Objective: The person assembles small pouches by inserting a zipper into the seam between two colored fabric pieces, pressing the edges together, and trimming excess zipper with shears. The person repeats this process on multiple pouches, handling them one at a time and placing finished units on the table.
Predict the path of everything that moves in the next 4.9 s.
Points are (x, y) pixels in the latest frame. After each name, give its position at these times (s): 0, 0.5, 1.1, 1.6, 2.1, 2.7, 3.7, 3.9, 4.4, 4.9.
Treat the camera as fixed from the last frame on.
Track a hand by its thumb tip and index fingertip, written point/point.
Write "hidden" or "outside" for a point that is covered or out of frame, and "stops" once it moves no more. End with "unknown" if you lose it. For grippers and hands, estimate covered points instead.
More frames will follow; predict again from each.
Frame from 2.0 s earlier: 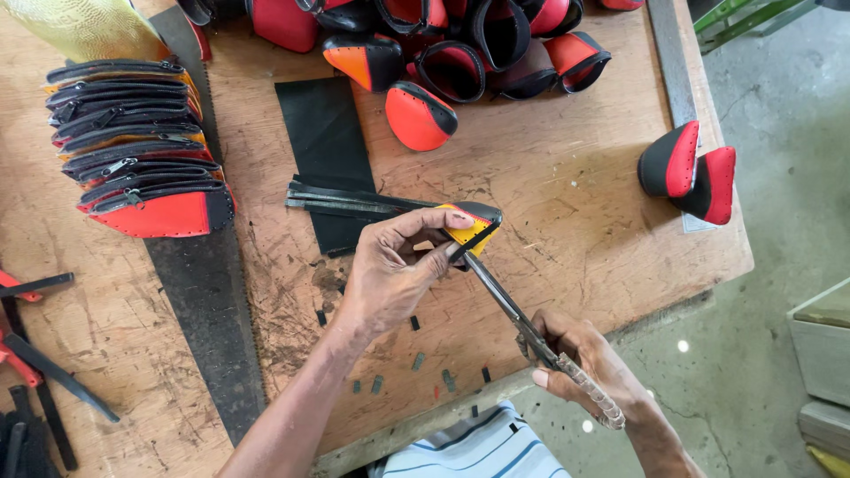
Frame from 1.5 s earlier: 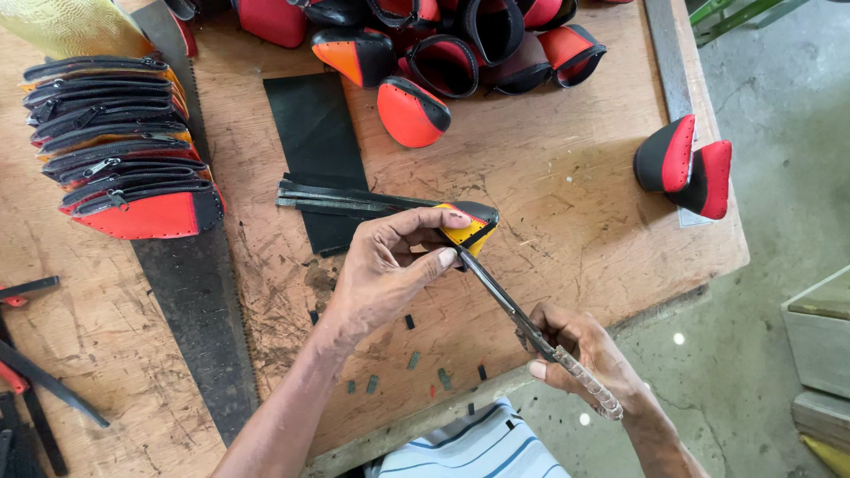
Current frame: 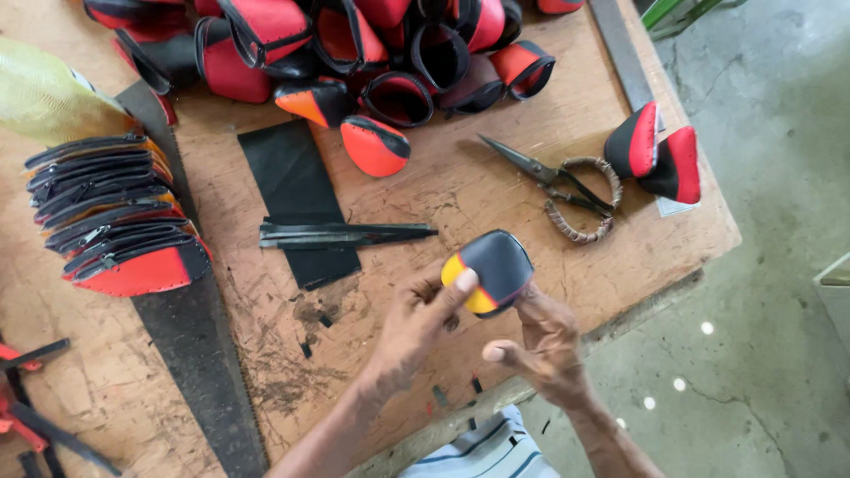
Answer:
yellow and black pouch: (487, 272) (515, 240) (498, 234) (485, 245) (464, 205) (469, 201) (502, 234) (534, 248) (524, 246) (516, 205)
left hand: (469, 279)/(482, 276) (462, 307)/(476, 282) (436, 314)/(439, 306) (436, 324)/(431, 320) (435, 319)/(431, 314) (436, 322)/(433, 317) (451, 323)/(455, 314) stops
right hand: (486, 350)/(490, 285) (497, 278)/(504, 260) (482, 277)/(478, 257) (462, 283)/(467, 260) (455, 240)/(466, 231) (461, 230)/(469, 219) (496, 262)/(498, 248) (536, 262)/(531, 245) (496, 275)/(514, 254) (504, 247)/(527, 244)

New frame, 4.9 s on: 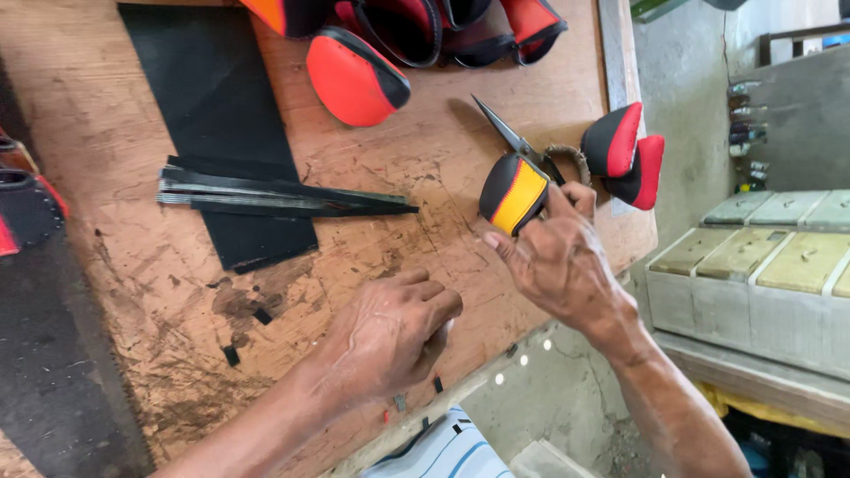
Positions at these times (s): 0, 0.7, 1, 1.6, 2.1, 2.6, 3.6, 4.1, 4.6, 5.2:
yellow and black pouch: (514, 194) (447, 277) (452, 290) (451, 281) (483, 236) (451, 266) (469, 242) (418, 222) outside outside
left hand: (430, 335)/(434, 325) (453, 310)/(422, 234) (466, 330)/(433, 254) (458, 314)/(423, 246) (476, 344)/(434, 226) (464, 317)/(451, 264) (459, 307)/(444, 227) (435, 261)/(441, 237) (358, 239)/(405, 244) (384, 219)/(430, 323)
right hand: (494, 245)/(516, 243) (482, 278)/(496, 233) (460, 283)/(482, 257) (459, 278)/(482, 252) (476, 252)/(465, 250) (465, 249)/(482, 228) (500, 255)/(533, 226) (464, 232)/(448, 173) (280, 372)/(274, 271) outside

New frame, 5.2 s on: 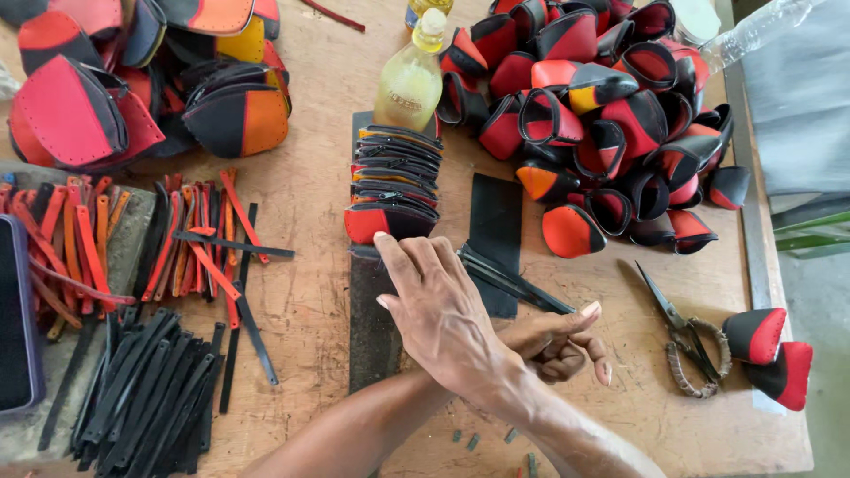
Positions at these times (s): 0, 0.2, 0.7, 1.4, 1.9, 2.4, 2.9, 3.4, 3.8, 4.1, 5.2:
red and black zippered pouch: (389, 222) (389, 222) (461, 298) (641, 378) (665, 361) (688, 363) (700, 363) (657, 361) (825, 455) (676, 373) (589, 336)
red and black zippered pouch: hidden hidden (402, 282) (586, 332) (595, 321) (615, 342) (623, 322) (575, 317) (524, 264) (483, 327) (421, 349)
tan zippered pouch: hidden hidden (377, 300) hidden hidden (497, 273) (438, 294) (368, 264) stops
left hand: (594, 305)/(601, 382) (593, 309)/(599, 377) (564, 333)/(592, 331) (603, 311)/(603, 294) (576, 316)/(584, 308) (542, 254)/(545, 278) (485, 296)/(484, 281) (516, 264)/(492, 221) (549, 277)/(547, 240) (503, 317)/(522, 292) (626, 350)/(616, 311)
right hand: (390, 299)/(382, 234) (388, 290)/(368, 274) (486, 306)/(497, 285) (669, 415)/(661, 392) (678, 384)/(684, 383) (712, 389)/(724, 393) (718, 382)/(738, 390) (667, 384)/(681, 392) (831, 459)/outside (702, 376)/(738, 355) (658, 341)/(668, 333)

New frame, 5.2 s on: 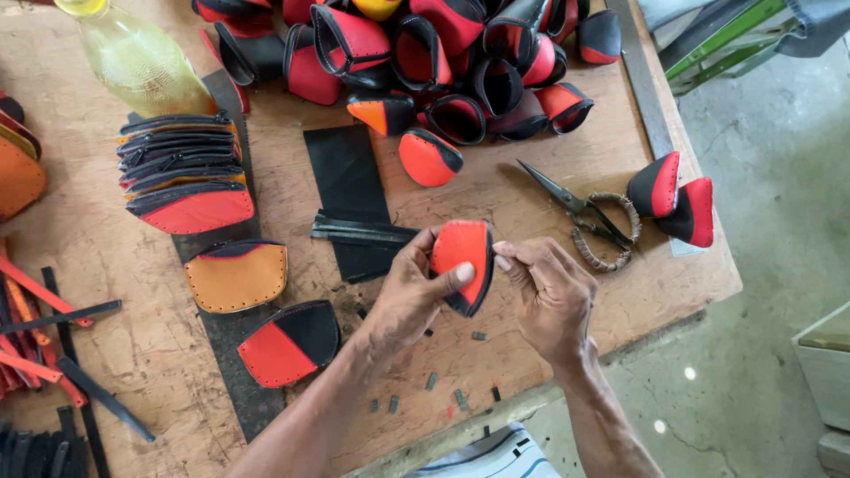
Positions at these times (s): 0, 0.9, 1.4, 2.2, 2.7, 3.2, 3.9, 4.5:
red and black zippered pouch: (462, 264) (452, 260) (457, 257) (488, 307) (466, 305) (472, 297) (483, 306) (469, 304)
left hand: (475, 273)/(470, 232) (464, 274)/(459, 254) (476, 278)/(470, 230) (472, 295)/(469, 290) (461, 289)/(459, 267) (494, 323)/(457, 275) (474, 286)/(466, 299) (464, 309)/(442, 285)
right hand: (504, 252)/(507, 242) (477, 279)/(478, 264) (485, 276)/(493, 255) (506, 265)/(491, 277) (512, 288)/(484, 258) (491, 313)/(495, 286) (506, 287)/(497, 282) (550, 286)/(535, 241)

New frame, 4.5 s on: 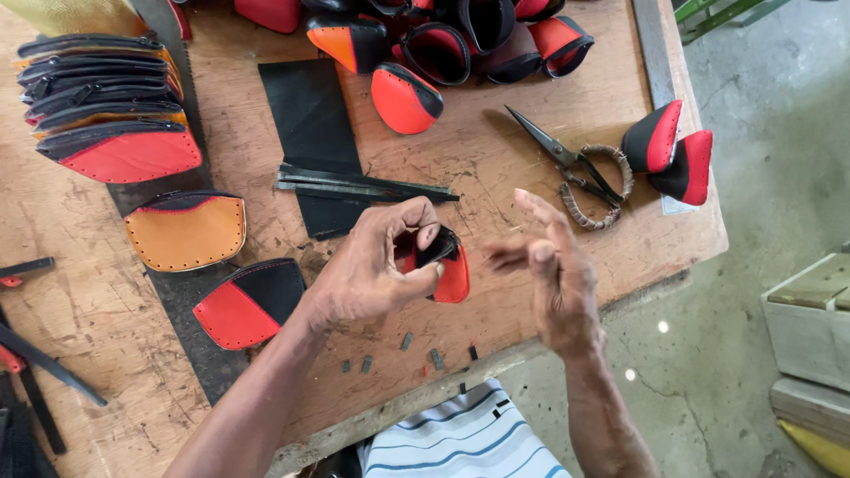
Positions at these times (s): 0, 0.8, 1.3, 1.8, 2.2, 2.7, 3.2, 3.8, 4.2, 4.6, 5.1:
red and black zippered pouch: (438, 266) (434, 276) (434, 273) (436, 272) (447, 268) (446, 268) (452, 273) (449, 279) (445, 277) stops
left hand: (433, 271)/(410, 245) (444, 273)/(423, 236) (439, 270)/(422, 234) (439, 264)/(422, 231) (450, 272)/(437, 246) (455, 256)/(440, 240) (457, 264)/(438, 241) (455, 270)/(427, 240) (447, 266)/(420, 241) (442, 260)/(427, 243) (443, 277)/(429, 242)
right hand: (525, 248)/(513, 199) (468, 250)/(456, 234) (464, 259)/(459, 239) (464, 259)/(455, 221) (469, 263)/(459, 249) (476, 257)/(464, 245) (477, 264)/(474, 256) (470, 272)/(479, 265) (462, 267)/(470, 263) (457, 254)/(454, 253) (462, 270)/(460, 257)

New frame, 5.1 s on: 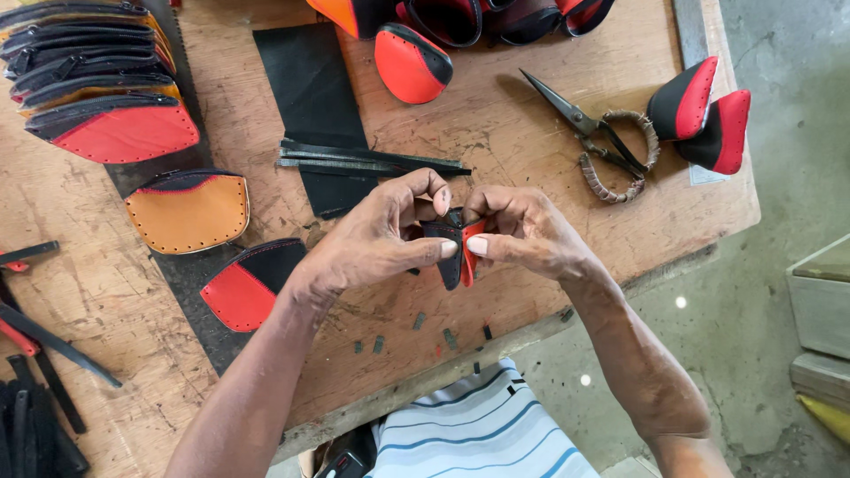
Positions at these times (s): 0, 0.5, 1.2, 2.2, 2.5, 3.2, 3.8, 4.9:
left hand: (456, 254)/(440, 218) (449, 247)/(434, 210) (452, 266)/(441, 221) (451, 271)/(445, 218) (452, 262)/(443, 209) (448, 275)/(440, 216) (472, 259)/(456, 203) (464, 246)/(469, 231)
right hand: (476, 246)/(473, 233) (464, 243)/(466, 232) (470, 262)/(471, 235) (471, 275)/(470, 231) (466, 266)/(469, 224) (468, 277)/(467, 225) (467, 276)/(479, 229) (488, 241)/(480, 228)

